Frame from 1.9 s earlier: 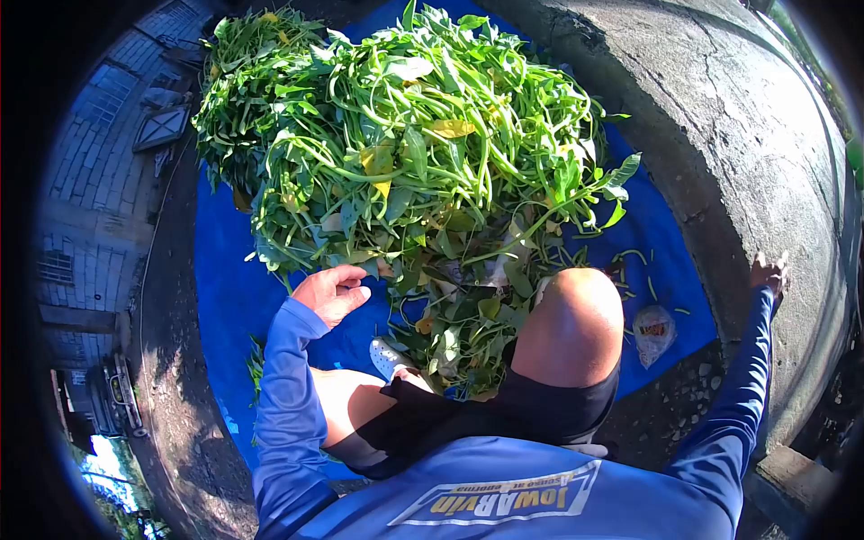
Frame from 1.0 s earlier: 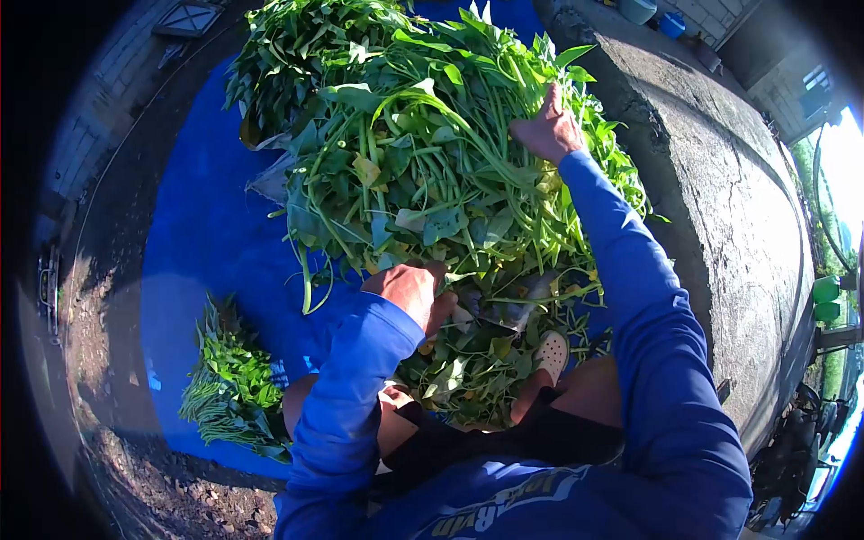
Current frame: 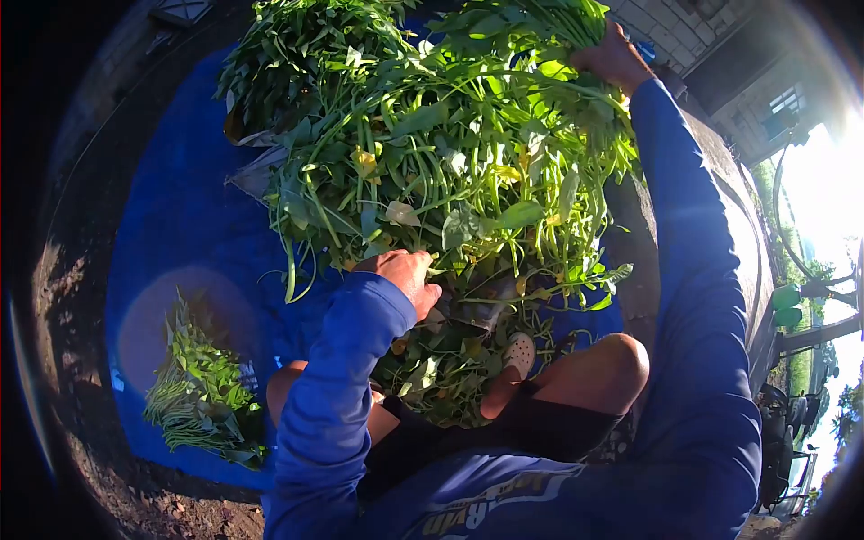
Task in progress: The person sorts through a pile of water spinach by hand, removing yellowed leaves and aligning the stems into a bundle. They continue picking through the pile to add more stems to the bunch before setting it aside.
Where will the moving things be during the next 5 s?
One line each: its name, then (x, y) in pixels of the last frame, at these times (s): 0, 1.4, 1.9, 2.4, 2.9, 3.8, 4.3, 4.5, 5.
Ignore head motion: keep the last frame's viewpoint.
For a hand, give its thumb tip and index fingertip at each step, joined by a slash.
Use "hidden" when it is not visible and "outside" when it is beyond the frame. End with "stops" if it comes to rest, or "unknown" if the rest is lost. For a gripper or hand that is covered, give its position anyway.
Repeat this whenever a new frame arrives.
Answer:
bunch of water spinach stems: hidden (483, 152) (476, 163) (515, 139) (424, 107) (420, 133) (429, 162) (434, 180) (420, 205)
loose clump of leafy water spinach: (547, 40) (457, 135) hidden hidden hidden hidden hidden hidden hidden
left hand: (435, 290)/(419, 265) (421, 282)/(389, 266) (480, 177)/(473, 177) (521, 128)/(519, 143) (436, 118)/(445, 109) (438, 150)/(444, 162) (424, 161)/(442, 167) (432, 188)/(443, 201) (415, 193)/(431, 210)
right hand: (571, 64)/(592, 26) (518, 155)/(516, 150) (507, 171)/(500, 155) (537, 170)/(539, 162) (515, 215)/(523, 179) (511, 156)/(503, 139) (452, 243)/(453, 221) (471, 198)/(458, 187) (456, 252)/(448, 239)

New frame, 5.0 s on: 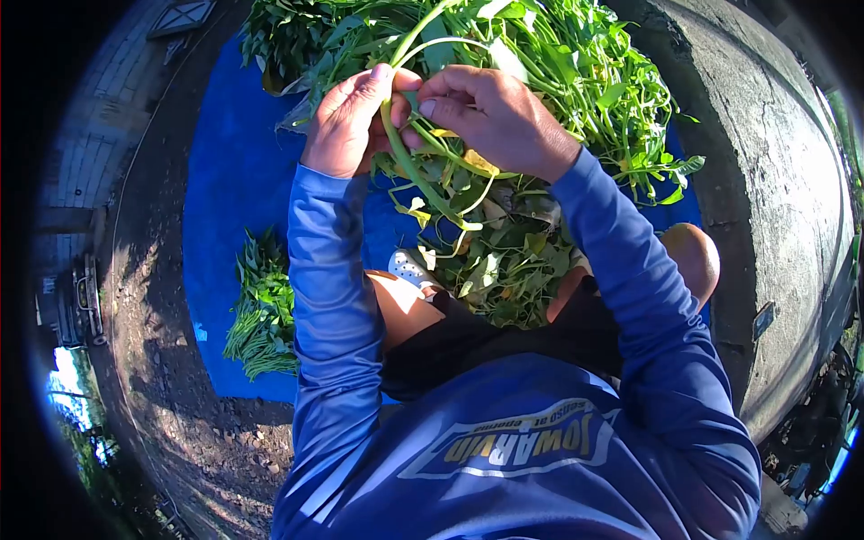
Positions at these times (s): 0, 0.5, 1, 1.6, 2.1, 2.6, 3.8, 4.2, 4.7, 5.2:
bunch of water spinach stems: (391, 74) (351, 72) (346, 55) (365, 56) (330, 52) (311, 56) (416, 66) (400, 83) (386, 81) (378, 58)
left hand: (378, 64)/(411, 79) (341, 61)/(372, 65) (337, 53)/(366, 55) (358, 66)/(387, 63) (325, 59)/(354, 57) (310, 70)/(337, 65) (404, 83)/(429, 85) (404, 88)/(425, 94) (383, 82)/(408, 91) (361, 82)/(399, 84)
right hand: (436, 109)/(435, 102) (456, 203)/(450, 174) (479, 266)/(479, 257) (461, 149)/(448, 157) (501, 77)/(500, 76) outside (476, 167)/(469, 140) (473, 164)/(472, 141) (453, 272)/(435, 245) (492, 239)/(475, 202)

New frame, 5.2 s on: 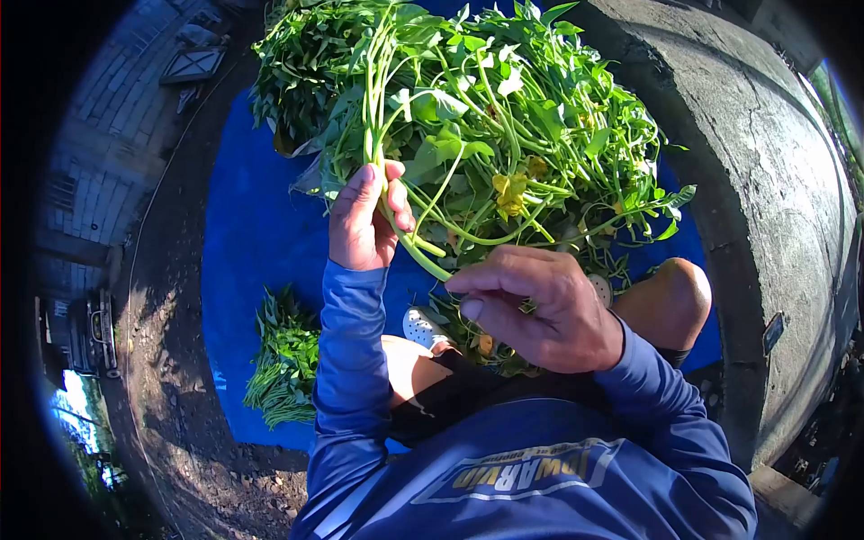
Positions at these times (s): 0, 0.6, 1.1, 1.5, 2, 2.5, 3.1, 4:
bunch of water spinach stems: (375, 146) (331, 142) (318, 149) (308, 159) (327, 143) (329, 149) (391, 165) (341, 166)
left hand: (363, 170)/(395, 169) (321, 167)/(346, 174) (318, 164)/(339, 175) (305, 169)/(329, 179) (327, 158)/(350, 170) (343, 165)/(355, 187) (401, 157)/(434, 173) (324, 158)/(361, 169)
right hand: (476, 310)/(461, 279) (513, 115)/(514, 108) (487, 105)/(491, 102) (514, 86)/(509, 85) (499, 125)/(505, 123) (547, 102)/(547, 81) (438, 206)/(439, 184) (470, 266)/(455, 264)

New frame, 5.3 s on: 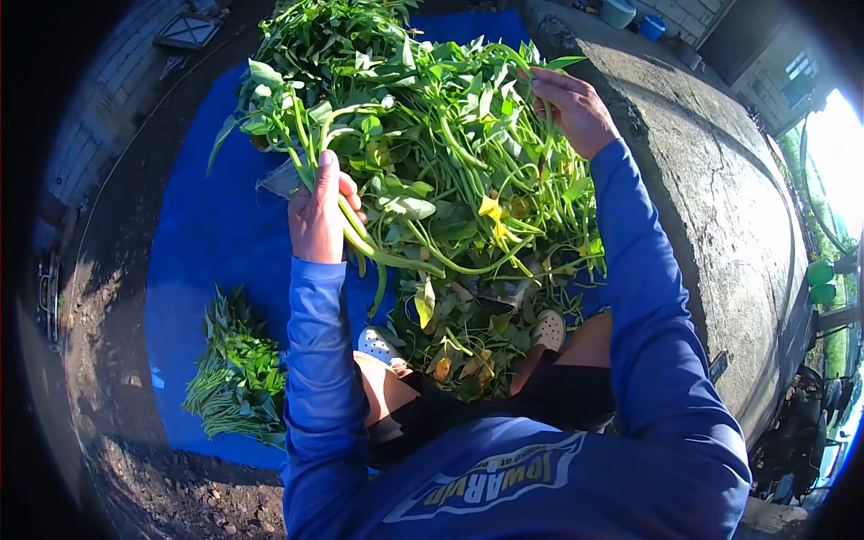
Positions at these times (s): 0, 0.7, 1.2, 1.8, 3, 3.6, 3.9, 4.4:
bunch of water spinach stems: (313, 159) (409, 175) (373, 169) (379, 170) (346, 170) (335, 169) (318, 167) (349, 154)
left hand: (323, 154)/(348, 190) (419, 174)/(443, 198) (378, 159)/(395, 179) (386, 160)/(399, 181) (339, 154)/(357, 171) (323, 154)/(343, 170) (311, 153)/(330, 166) (366, 150)/(373, 148)
right hand: (540, 87)/(528, 77) (464, 264)/(449, 234) (484, 259)/(475, 233) (485, 316)/(497, 315) (462, 278)/(445, 256) (469, 326)/(460, 319) (549, 216)/(547, 205) (558, 158)/(557, 147)

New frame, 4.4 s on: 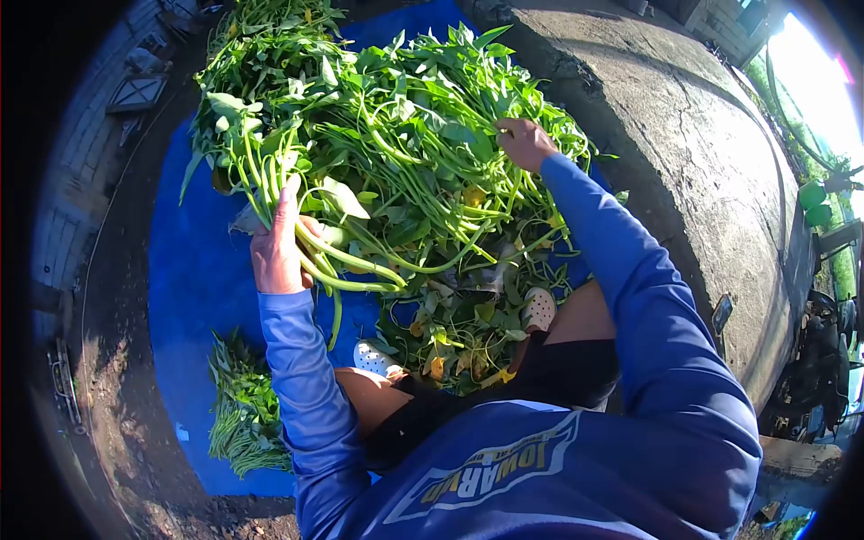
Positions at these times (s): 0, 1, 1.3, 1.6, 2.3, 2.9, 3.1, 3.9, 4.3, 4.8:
bunch of water spinach stems: (273, 196) (352, 192) (369, 202) (397, 197) (400, 207) (408, 204) (426, 203) (429, 208) (342, 191) (350, 203)
left hand: (283, 189)/(297, 182) (387, 218)/(391, 217) (396, 227)/(398, 225) (424, 236)/(423, 227) (419, 232)/(427, 222) (438, 242)/(436, 244) (449, 249)/(447, 250) (436, 260)/(390, 206) (366, 201)/(365, 204) (370, 205)/(375, 210)
right hand: (498, 136)/(497, 124) (430, 239)/(434, 205) (430, 244)/(431, 217) (442, 159)/(437, 170) (444, 178)/(443, 172) (451, 173)/(449, 176) (439, 175)/(447, 175) (434, 192)/(429, 183) (321, 146)/(303, 133) (383, 233)/(372, 205)

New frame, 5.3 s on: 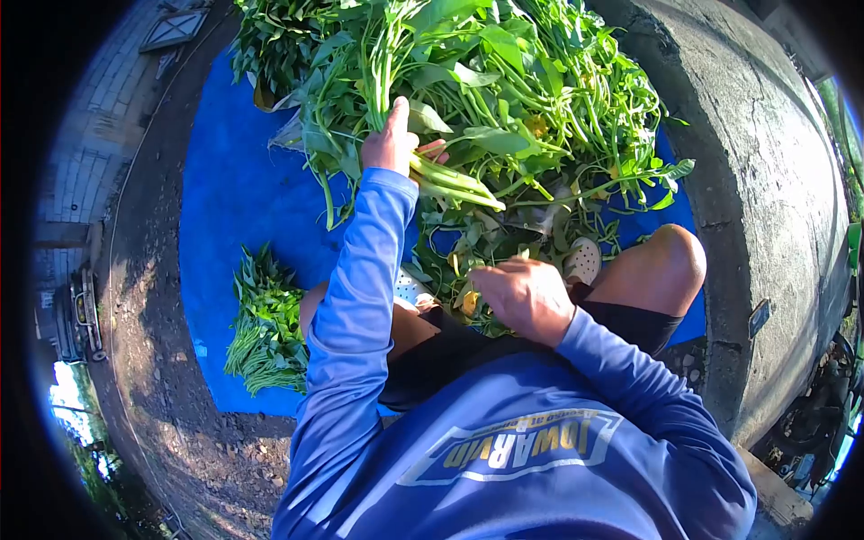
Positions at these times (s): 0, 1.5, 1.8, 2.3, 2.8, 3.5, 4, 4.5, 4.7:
bunch of water spinach stems: (385, 94) (365, 98) (361, 99) (359, 110) (372, 115) (385, 101) (408, 113) (401, 136) (394, 142)
left hand: (398, 101)/(407, 126) (378, 117)/(377, 160) (377, 119)/(378, 157) (382, 127)/(385, 160) (401, 135)/(407, 153) (416, 122)/(420, 139) (440, 125)/(456, 151) (435, 146)/(448, 166) (432, 156)/(436, 176)
right hand: (486, 290)/(479, 275) (600, 94)/(597, 81) (655, 42)/(647, 38) (614, 50)/(599, 32) (475, 173)/(478, 129) (515, 77)/(516, 65) (486, 140)/(487, 111) (440, 195)/(436, 176) (451, 195)/(443, 170)

